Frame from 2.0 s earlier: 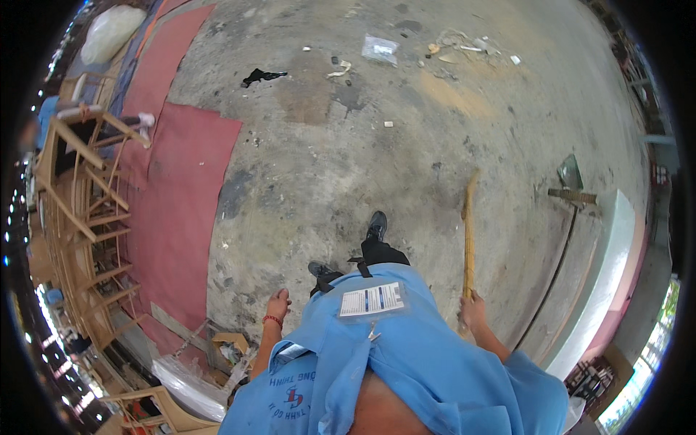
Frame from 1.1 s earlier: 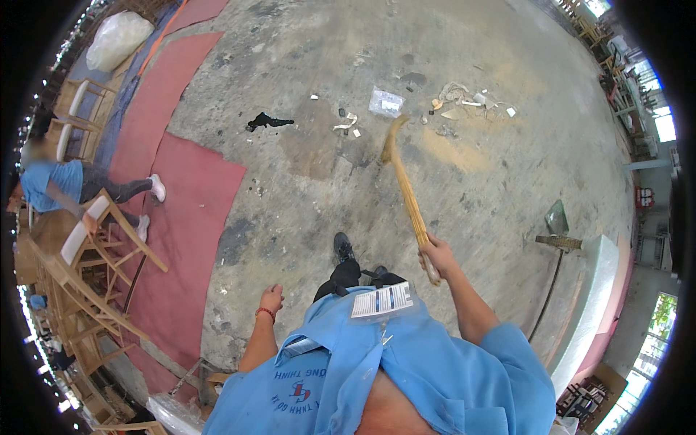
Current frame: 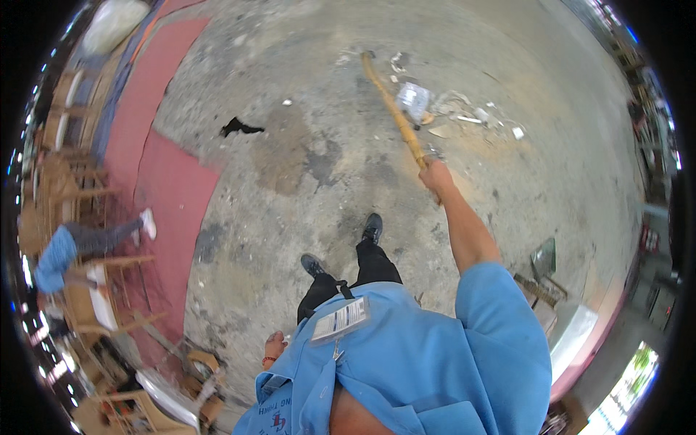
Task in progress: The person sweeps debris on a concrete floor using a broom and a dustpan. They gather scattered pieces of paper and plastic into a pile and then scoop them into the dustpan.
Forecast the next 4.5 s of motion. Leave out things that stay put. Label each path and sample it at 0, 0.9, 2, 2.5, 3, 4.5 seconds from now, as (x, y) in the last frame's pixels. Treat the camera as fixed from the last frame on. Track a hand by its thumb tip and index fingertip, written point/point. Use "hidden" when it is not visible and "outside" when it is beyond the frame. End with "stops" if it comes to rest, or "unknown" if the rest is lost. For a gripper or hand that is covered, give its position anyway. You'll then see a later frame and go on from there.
straw broom: (402, 122) (485, 148) (418, 145) (499, 216) (411, 220) (474, 200)
clear plastic bag: (413, 101) (436, 97) (336, 85) (325, 83) stops
pile of paper and string scraps: (459, 113) (459, 113) (382, 66) stops
left hand: (279, 334)/(281, 332) (255, 298)/(249, 297) (257, 269)/(252, 267) (252, 279)/(249, 277) (240, 277)/(238, 274) (281, 285)/(277, 282)
right hand: (425, 173)/(424, 160) (466, 169)/(468, 172) (414, 184)/(413, 176) (485, 258)/(488, 253) (404, 270)/(407, 260) (495, 261)/(496, 246)

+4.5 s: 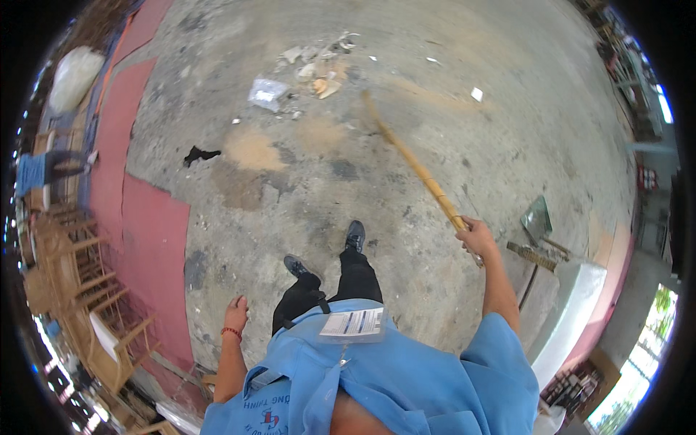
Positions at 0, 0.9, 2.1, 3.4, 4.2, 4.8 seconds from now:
straw broom: (422, 174) (219, 216) (156, 208) (165, 168) (166, 169) (267, 183)
black scrap: (200, 156) (200, 156) (183, 159) (197, 154) (184, 162) (203, 153)
left hand: (243, 298)/(243, 296) (202, 325)/(206, 324) (198, 325)/(205, 326) (195, 318)/(203, 319) (188, 309)/(197, 310) (173, 234)/(178, 233)
right hand: (460, 235)/(460, 218) (241, 244)/(243, 236) (169, 234)/(171, 232) (190, 159)/(192, 157) (191, 177)/(196, 165) (321, 263)/(328, 244)

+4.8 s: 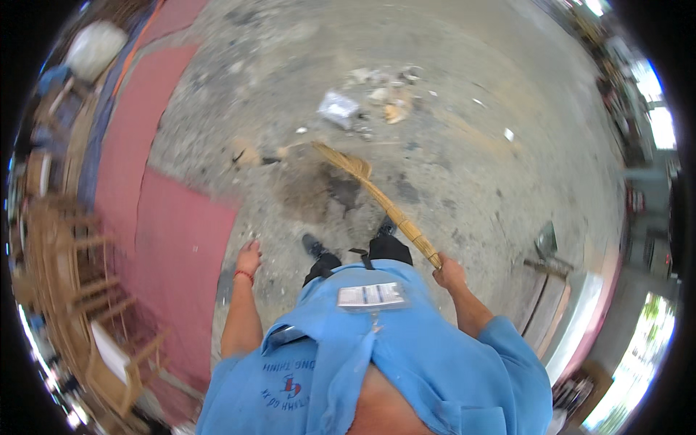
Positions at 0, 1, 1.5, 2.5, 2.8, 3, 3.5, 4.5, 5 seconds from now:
straw broom: (381, 199) (544, 190) (501, 151) (556, 138) (531, 125) (531, 124) (586, 159) (551, 102) (571, 120)
white square paper piece: (508, 134) (508, 134) (473, 95) (441, 77) stops
left hand: (254, 243)/(254, 242) (397, 193)/(385, 196) (476, 158)/(464, 158) (497, 201)/(487, 203) (511, 161)/(501, 166) (520, 143)/(510, 145) (537, 159)/(529, 163) (563, 161)/(557, 165) (563, 173)/(556, 178)
right hand: (437, 272)/(440, 257) (534, 201)/(533, 201) (507, 190)/(503, 181) (559, 155)/(556, 155) (544, 153)/(538, 149) (552, 154)/(544, 151) (601, 193)/(599, 186) (566, 128)/(559, 123) (579, 140)/(576, 138)

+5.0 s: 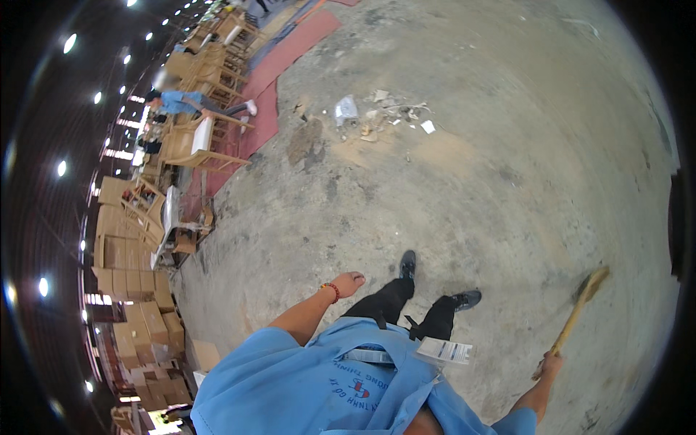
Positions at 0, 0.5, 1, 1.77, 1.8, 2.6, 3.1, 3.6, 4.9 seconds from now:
straw broom: (572, 320) (449, 228) (484, 311) (502, 299) (514, 312) (510, 164) (579, 226) (473, 136) (516, 87)
left hand: (364, 280)/(362, 278) (362, 267)/(362, 264) (334, 266)/(336, 268) (350, 243)/(352, 244) (352, 242)/(353, 243) (409, 205)/(405, 209) (427, 193)/(422, 199) (423, 164)/(421, 171) (478, 116)/(470, 128)
right hand: (547, 355)/(550, 351) (450, 283)/(454, 272) (454, 358)/(473, 350) (467, 373)/(489, 360) (477, 383)/(500, 371) (509, 204)/(507, 205) (574, 286)/(579, 278) (504, 173)/(499, 170) (544, 112)/(538, 116)

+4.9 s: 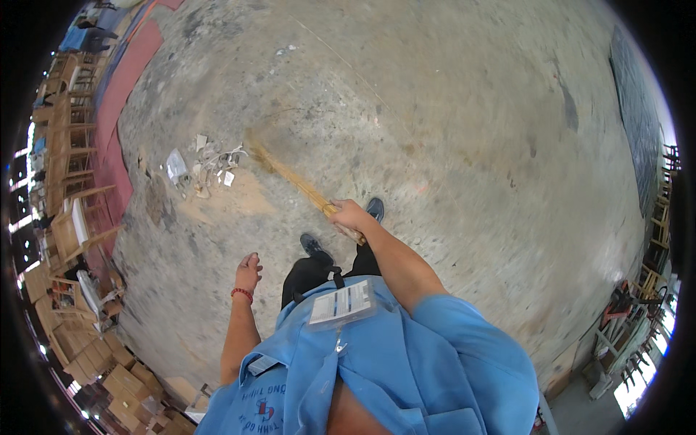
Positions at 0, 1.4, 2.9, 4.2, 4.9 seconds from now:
straw broom: (301, 185) (308, 116) (482, 61) outside outside
left hand: (256, 254)/(255, 254) (252, 155)/(256, 160) (316, 73)/(316, 83) (358, 30)/(355, 43) outside
right hand: (331, 219)/(330, 211) (360, 161)/(357, 148) (536, 118)/(530, 103) (520, 30)/(509, 23) outside

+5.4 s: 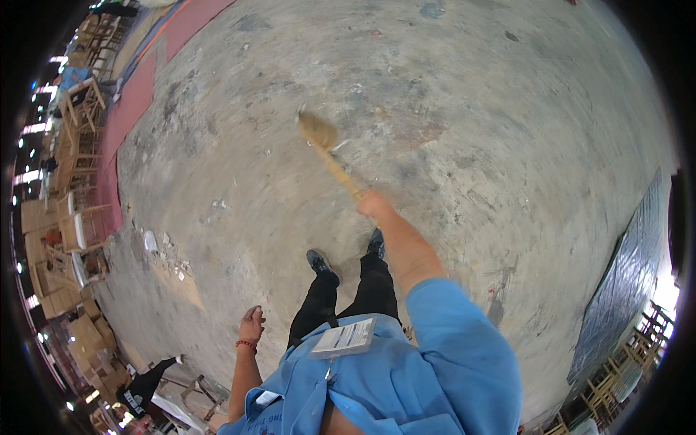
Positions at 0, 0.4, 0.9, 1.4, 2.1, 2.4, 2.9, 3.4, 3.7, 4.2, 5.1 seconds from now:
straw broom: (337, 169) (387, 177) (460, 230) (253, 230) (251, 260) (220, 248) (452, 213) (347, 120) (244, 152) (329, 104) (233, 98)
long white strip: (332, 146) (286, 134) (373, 88) (373, 88) (373, 88) (373, 88) (373, 88) (342, 90) (230, 123) (186, 135) (186, 135)
left hand: (260, 308)/(259, 307) (261, 310)/(261, 309) (258, 300)/(259, 299) (228, 310)/(232, 308) (252, 342)/(258, 340) (247, 337)/(252, 336) (228, 267)/(233, 267) (227, 278)/(233, 281) (235, 274)/(241, 277) (199, 205)/(206, 207) (209, 175)/(216, 182)
right hand: (361, 208)/(357, 193) (441, 247)/(439, 223) (447, 271)/(451, 265) (266, 262)/(268, 252) (264, 288)/(266, 281) (256, 272)/(253, 258) (458, 263)/(464, 252) (353, 161)/(354, 158) (264, 174)/(266, 171) (376, 151)/(373, 131) (256, 106)/(257, 108)

